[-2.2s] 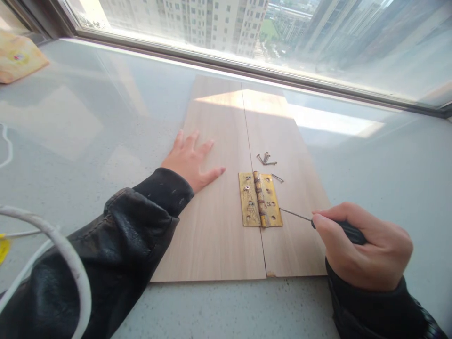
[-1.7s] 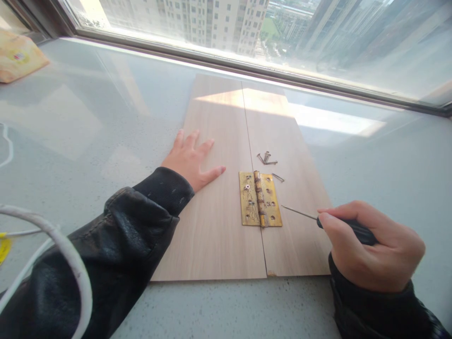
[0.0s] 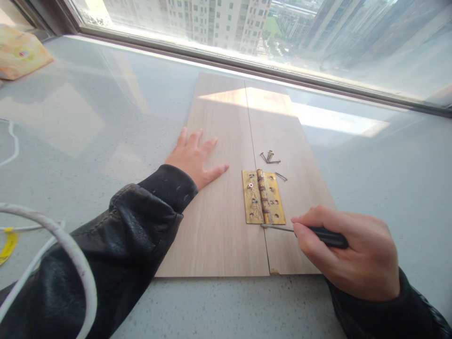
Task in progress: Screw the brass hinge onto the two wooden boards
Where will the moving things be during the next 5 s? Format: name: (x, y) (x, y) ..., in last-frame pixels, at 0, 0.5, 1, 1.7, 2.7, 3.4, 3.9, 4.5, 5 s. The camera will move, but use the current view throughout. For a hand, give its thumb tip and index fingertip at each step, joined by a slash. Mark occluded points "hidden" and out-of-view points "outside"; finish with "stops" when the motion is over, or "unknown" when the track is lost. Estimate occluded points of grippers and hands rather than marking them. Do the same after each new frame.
black-handled screwdriver: (309, 234) (309, 234) (308, 234) (324, 228) (292, 195) (285, 213) (285, 200) (290, 203) (293, 204)
right hand: (298, 222)/(300, 237) (297, 222)/(299, 237) (295, 222)/(300, 237) (311, 214)/(312, 225) (288, 196)/(286, 198) (290, 217)/(274, 210) (269, 199)/(295, 206) (304, 212)/(286, 204) (283, 206)/(337, 221)

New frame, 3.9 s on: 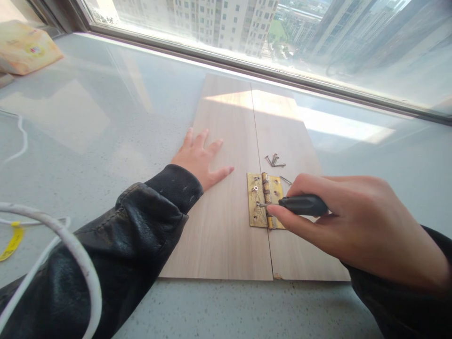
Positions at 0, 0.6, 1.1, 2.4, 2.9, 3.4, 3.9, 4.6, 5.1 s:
black-handled screwdriver: (292, 204) (299, 209) (302, 209) (293, 204) (298, 211) (294, 202) (292, 216) (290, 206) (296, 212)
right hand: (277, 204)/(303, 211) (314, 218)/(295, 210) (292, 211)/(347, 229) (289, 204)/(286, 197) (300, 225)/(292, 212) (290, 206)/(299, 207) (309, 224)/(291, 215) (280, 203)/(311, 221) (310, 221)/(288, 214)

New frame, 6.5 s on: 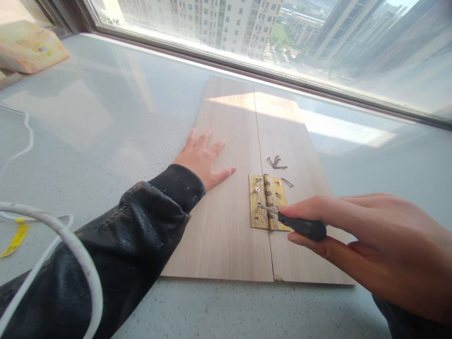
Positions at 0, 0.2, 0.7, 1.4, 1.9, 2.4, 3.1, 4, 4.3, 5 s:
black-handled screwdriver: (293, 221) (292, 217) (294, 213) (292, 218) (292, 216) (293, 200) (290, 216) (293, 205) (293, 215) (290, 214)
right hand: (303, 230)/(286, 221) (293, 227)/(289, 219) (276, 208)/(330, 231) (306, 232)/(289, 215) (285, 215)/(312, 227) (285, 197)/(296, 200) (307, 228)/(297, 219) (290, 210)/(290, 201) (309, 230)/(290, 213) (286, 209)/(337, 239)

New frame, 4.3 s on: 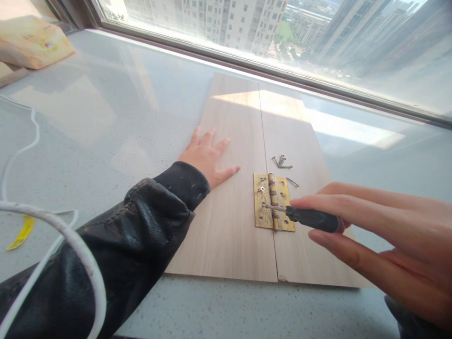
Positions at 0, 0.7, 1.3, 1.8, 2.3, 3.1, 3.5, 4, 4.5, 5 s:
black-handled screwdriver: (302, 216) (298, 214) (304, 205) (303, 208) (302, 210) (298, 210) (297, 210) (299, 207) (300, 208) (295, 211)
right hand: (319, 231)/(299, 213) (295, 210)/(347, 242) (315, 220)/(303, 201) unknown

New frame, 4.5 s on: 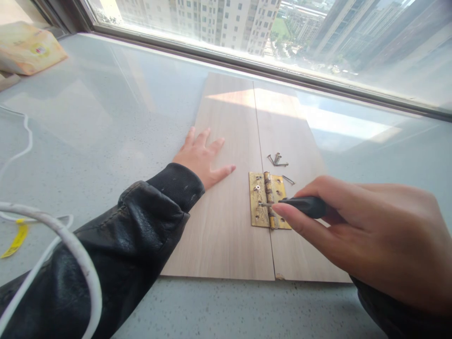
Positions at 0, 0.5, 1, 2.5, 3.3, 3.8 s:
black-handled screwdriver: (293, 205) (288, 209) (290, 199) (267, 214) (260, 207) (258, 199)
left hand: (232, 166)/(220, 140) (231, 166)/(220, 140) (232, 166)/(219, 139) (275, 218)/(257, 217) (267, 212)/(244, 215) (277, 207)/(236, 202)
right hand: (283, 204)/(302, 211) (288, 221)/(286, 215) (275, 209)/(286, 201) (322, 173)/(318, 180) (299, 180)/(295, 182) (297, 180)/(293, 182)

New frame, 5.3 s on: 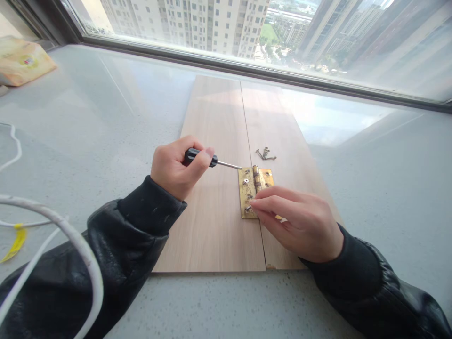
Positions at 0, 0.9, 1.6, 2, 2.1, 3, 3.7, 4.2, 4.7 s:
black-handled screwdriver: (210, 161) (212, 162) (213, 164) (212, 163) (212, 163) (212, 164) (212, 164) (252, 203) (325, 179)
left hand: (209, 149)/(202, 164) (213, 151)/(206, 167) (214, 152)/(205, 167) (213, 152)/(205, 167) (213, 153)/(205, 167) (214, 153)/(206, 168) (216, 153)/(206, 168) (276, 230)/(258, 206) (239, 157)/(229, 164)
right hand: (259, 206)/(252, 211) (257, 212)/(254, 215) (246, 205)/(245, 209) (254, 211)/(248, 210) (251, 210)/(250, 211) (250, 207)/(251, 209) (251, 213)/(249, 207) (247, 211)/(250, 188) (370, 158)/(299, 168)

